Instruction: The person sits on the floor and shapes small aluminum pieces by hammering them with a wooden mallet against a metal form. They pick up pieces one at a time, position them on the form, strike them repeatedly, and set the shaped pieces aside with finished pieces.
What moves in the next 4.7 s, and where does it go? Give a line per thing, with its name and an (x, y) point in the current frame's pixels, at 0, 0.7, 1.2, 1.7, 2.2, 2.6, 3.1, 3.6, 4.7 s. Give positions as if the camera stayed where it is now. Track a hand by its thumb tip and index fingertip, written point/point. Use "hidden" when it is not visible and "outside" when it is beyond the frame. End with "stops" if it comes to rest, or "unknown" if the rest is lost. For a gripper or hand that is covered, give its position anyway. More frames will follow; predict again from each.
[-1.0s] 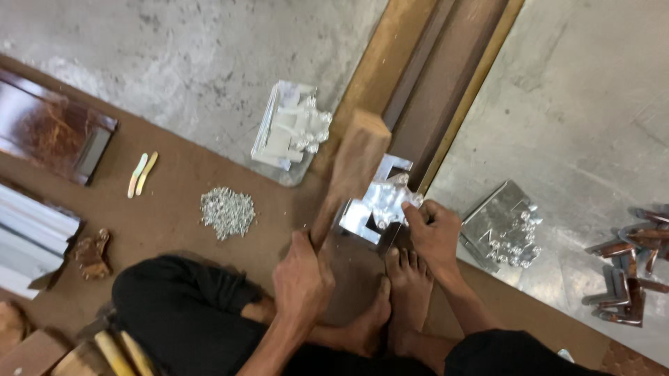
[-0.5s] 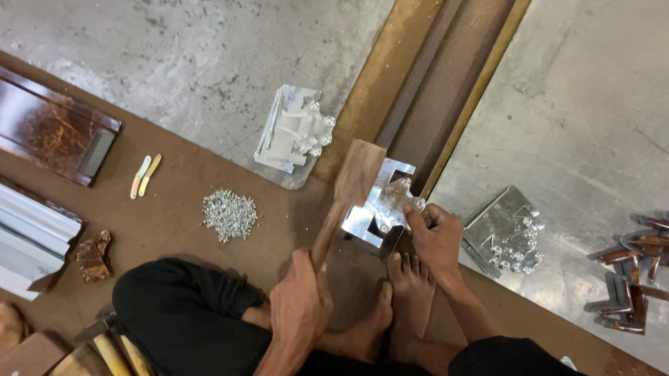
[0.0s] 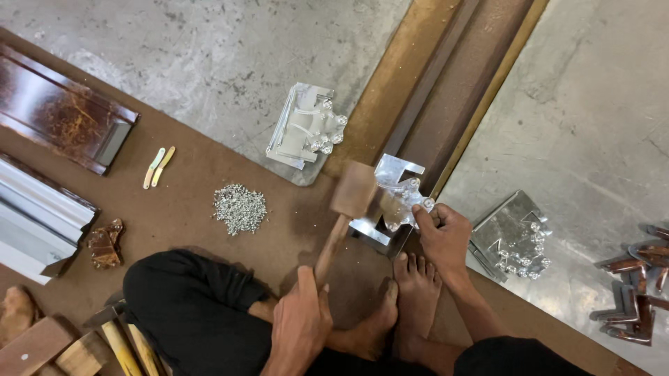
wooden mallet: (346, 212) (298, 225) (300, 222) (300, 222) (300, 222) (321, 192) (345, 197) (325, 228) (343, 203)
notched aluminum plate with rivets: (393, 201) (402, 206) (514, 235) stops
notched aluminum plate with rivets: (309, 125) (309, 125) (313, 120) (303, 119) (392, 190) (394, 198) stops
left hand: (327, 286)/(312, 281) (309, 291)/(298, 289) (292, 130)/(283, 128) (273, 140)/(272, 129) (317, 243)/(300, 222) (335, 290)/(311, 279) (321, 270)/(311, 249) (306, 291)/(296, 273) (316, 280)/(298, 255)
right hand: (419, 209)/(428, 231) (433, 216)/(443, 235) (528, 251)/(542, 247) (461, 225)/(468, 214) (414, 208)/(424, 219) (418, 212)/(427, 232) (413, 210)/(420, 234) stops

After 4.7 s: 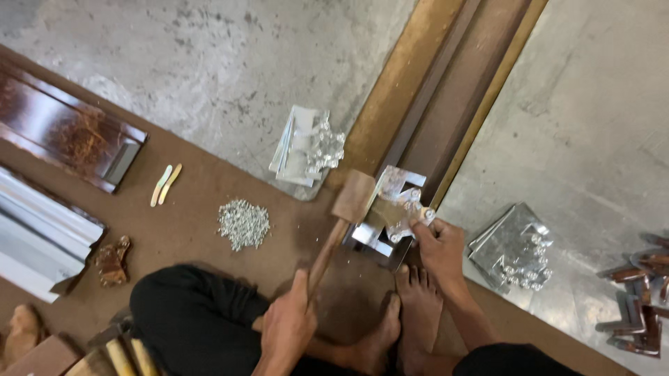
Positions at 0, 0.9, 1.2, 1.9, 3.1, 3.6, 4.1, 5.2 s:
wooden mallet: (345, 217) (369, 190) (361, 198) (352, 222) (302, 235) (305, 232) (305, 232) (355, 204)
notched aluminum plate with rivets: (393, 210) (392, 213) (393, 211) (394, 208) (409, 215) (504, 181) stops
notched aluminum plate with rivets: (310, 145) (310, 145) (310, 145) (310, 145) (310, 145) (312, 140) (395, 210) (390, 210)
left hand: (320, 294)/(302, 269) (334, 262)/(321, 238) (331, 268)/(320, 247) (316, 305)/(308, 287) (309, 319)/(288, 303) (287, 159)/(282, 152) (357, 225)/(353, 223) (325, 280)/(317, 258)
right hand: (416, 222)/(423, 243) (415, 222)/(426, 245) (416, 223)/(427, 243) (417, 218)/(427, 241) (435, 225)/(434, 234) (525, 226)/(538, 218) (417, 214)/(427, 226) (418, 212)/(422, 224)

